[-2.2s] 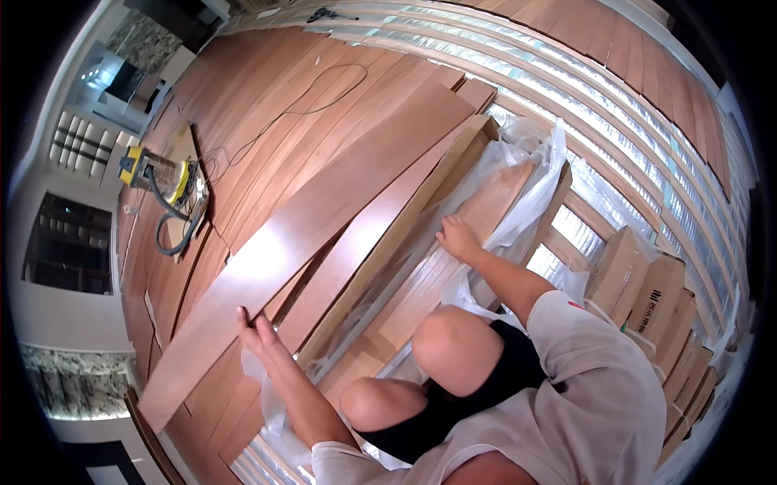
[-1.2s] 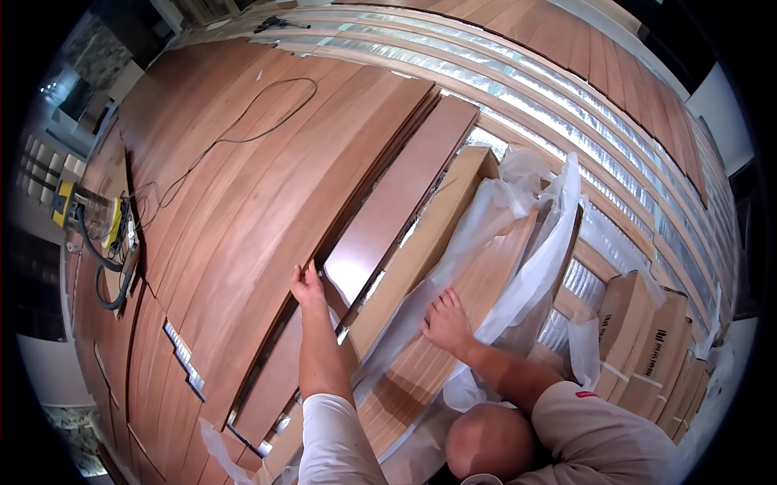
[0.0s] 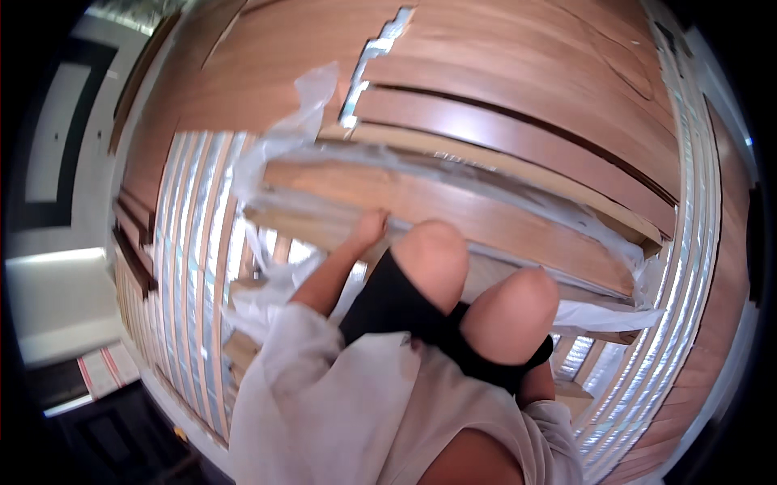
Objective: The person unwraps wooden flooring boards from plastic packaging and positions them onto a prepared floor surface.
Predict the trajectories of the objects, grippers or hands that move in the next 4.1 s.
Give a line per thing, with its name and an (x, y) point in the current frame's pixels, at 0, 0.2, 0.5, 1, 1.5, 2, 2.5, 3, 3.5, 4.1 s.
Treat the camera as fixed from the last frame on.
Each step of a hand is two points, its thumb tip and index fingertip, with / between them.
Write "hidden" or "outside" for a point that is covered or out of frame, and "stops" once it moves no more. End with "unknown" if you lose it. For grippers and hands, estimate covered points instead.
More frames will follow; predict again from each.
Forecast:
wooden floor board: (443, 209) (443, 209) (443, 209) (421, 196) (435, 203) (481, 208) (512, 211) (518, 172) (493, 194) (428, 197)
white foam sheet: hidden hidden hidden hidden hidden hidden (592, 287) (592, 287) (564, 243) hidden
left hand: (386, 225)/(389, 218) (408, 209)/(411, 203) (431, 218)/(444, 195) (438, 213)/(451, 192) (427, 220)/(452, 196) (428, 192)/(437, 187) (404, 193)/(417, 177) (353, 148)/(355, 140) (356, 183)/(344, 174) (430, 195)/(396, 184)
right hand: (518, 285)/(531, 270) (515, 307)/(529, 293) (517, 318)/(530, 307) (519, 317)/(529, 308) (518, 335)/(526, 328) (520, 370)/(525, 366) (569, 247)/(553, 237) (588, 216)/(576, 199) (586, 281)/(580, 271) (610, 218)/(614, 200)

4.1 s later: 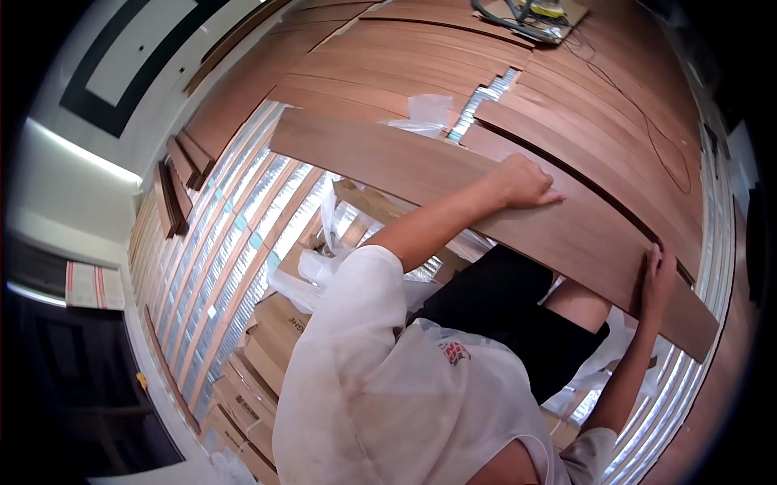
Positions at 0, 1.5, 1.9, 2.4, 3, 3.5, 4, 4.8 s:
wooden floor board: (528, 216) (648, 1) (673, 160) (591, 198) (586, 190) (560, 173) (573, 164) (573, 164)
wooden floor board: (594, 262) (594, 262) (594, 262) (594, 262) (594, 262) (594, 262) (594, 262) (550, 252)
right hand: (658, 250)/(660, 241) (717, 146)/(728, 142) (710, 212)/(712, 197) (633, 219)/(631, 213) (630, 214)/(622, 213) (590, 333)/(599, 326) (587, 313)/(592, 308) (595, 313)/(603, 281)

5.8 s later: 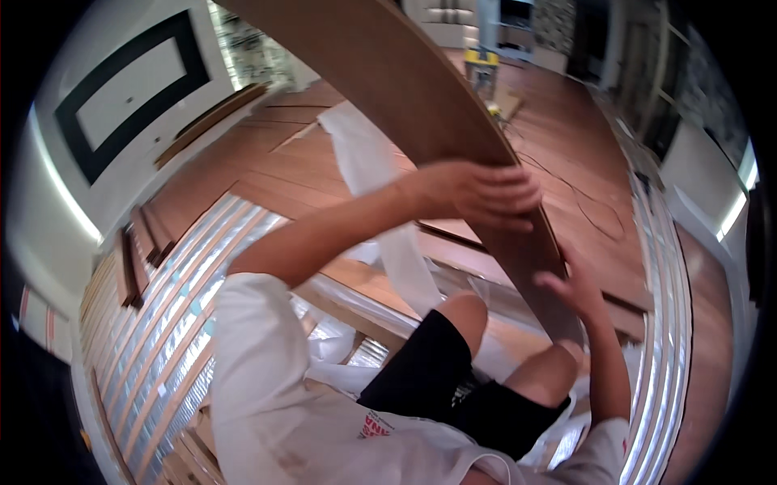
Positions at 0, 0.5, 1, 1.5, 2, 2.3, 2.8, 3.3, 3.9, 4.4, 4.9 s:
wooden floor board: (459, 139) (628, 197) (599, 256) (531, 293) (525, 272) (526, 253) (517, 239) stops
wooden floor board: (370, 281) (370, 281) (370, 281) (370, 281) (370, 281) (370, 281) (370, 281) (475, 290) (471, 280) (473, 259) (527, 205)
left hand: (493, 201)/(535, 217) (487, 224)/(483, 190) (432, 230)/(431, 230) (399, 226)/(397, 227) (397, 206)/(395, 207) (414, 192)/(413, 192) (425, 321)/(440, 307) (421, 323)/(445, 300) (423, 328)/(449, 306) (405, 285)/(441, 267) (402, 205)/(407, 174)
right hand: (548, 276)/(562, 239) (666, 188)/(665, 187) (698, 262)/(701, 253) (607, 307)/(606, 305) (570, 277)/(568, 278) (566, 298)/(563, 300) (506, 365)/(510, 339) (508, 360)/(513, 323) (513, 350)/(521, 329) (521, 307)/(536, 314) (572, 267)/(597, 270)

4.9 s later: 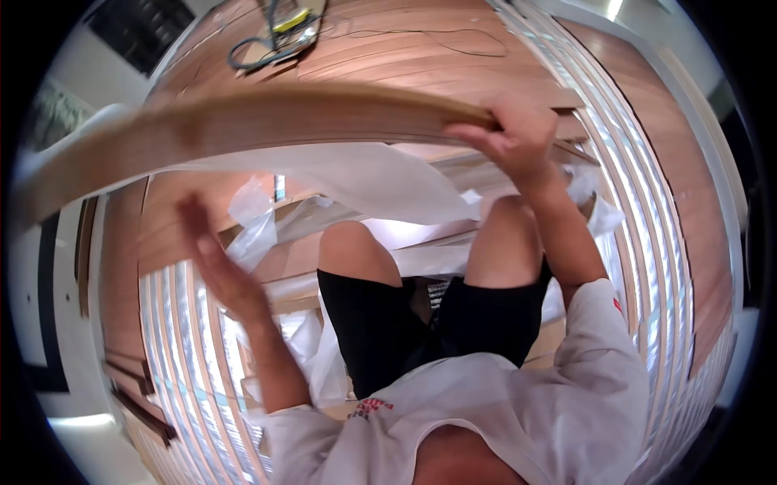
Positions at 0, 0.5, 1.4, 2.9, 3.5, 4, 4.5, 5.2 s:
wooden floor board: (316, 115) (417, 270) (352, 285) (377, 4) (511, 31) (462, 143) (438, 149) (415, 154)
white foam sheet: (352, 176) (284, 244) (370, 132) (599, 287) stops
left hand: (192, 238)/(181, 196) (263, 243)/(283, 200) (286, 263)/(299, 233) (186, 68)/(183, 36) (317, 85)/(310, 94) (344, 154)/(337, 152) (263, 190)/(261, 194) (275, 192)/(269, 196)
right hand: (444, 134)/(481, 119) (424, 311)/(429, 285) (661, 97)/(665, 85) (431, 45)/(487, 25) (630, 33)/(622, 17) (499, 143)/(498, 143) (485, 136)/(484, 140) (470, 141)/(473, 144)

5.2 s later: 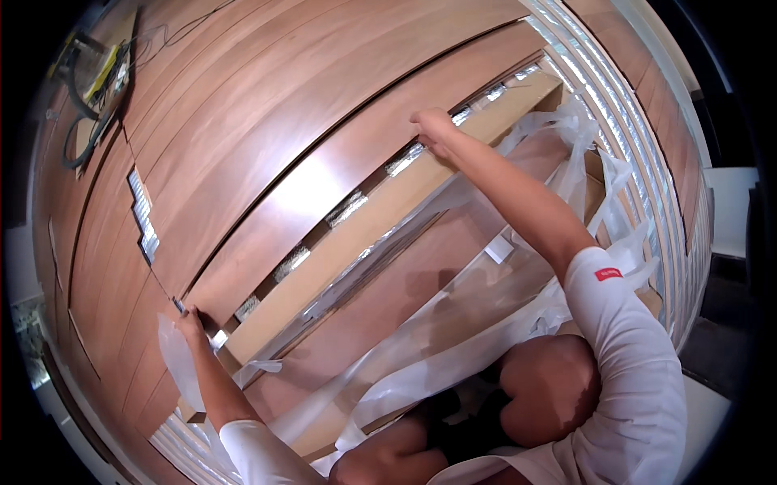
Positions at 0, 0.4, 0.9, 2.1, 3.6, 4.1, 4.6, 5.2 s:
wooden floor board: (334, 176) outside stops
wooden floor board: (407, 279) (407, 279) (411, 268) (405, 332) (372, 428) hidden outside (380, 164)
left hand: (192, 304)/(190, 309) (202, 319)/(201, 309) (351, 365)/(319, 322) (324, 453)/(270, 437) outside outside (207, 377)/(188, 350) (181, 346)/(185, 350)
right hand: (410, 119)/(412, 120) (461, 257)/(448, 239) (466, 253)/(431, 232) (579, 285)/(553, 282) outside/(518, 453) unknown

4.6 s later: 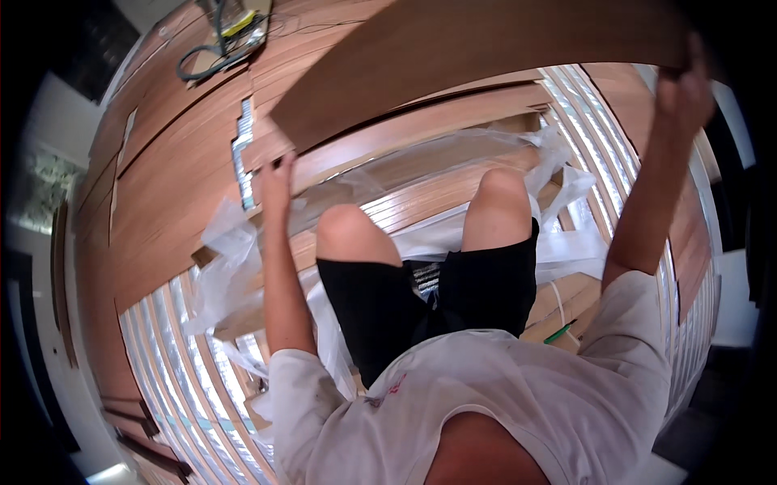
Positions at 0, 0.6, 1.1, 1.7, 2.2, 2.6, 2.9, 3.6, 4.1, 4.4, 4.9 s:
wooden floor board: (486, 48) (415, 133) (402, 132) (386, 139) stops
left hand: (286, 156)/(273, 156) (235, 197)/(231, 208) (233, 203)/(235, 209) (240, 201)/(241, 206) (233, 194)/(232, 193) (349, 256)/(351, 241) (347, 265)/(337, 226) (351, 265)/(337, 225) (350, 264)/(337, 227) (350, 263)/(336, 226) (349, 260)/(338, 235)

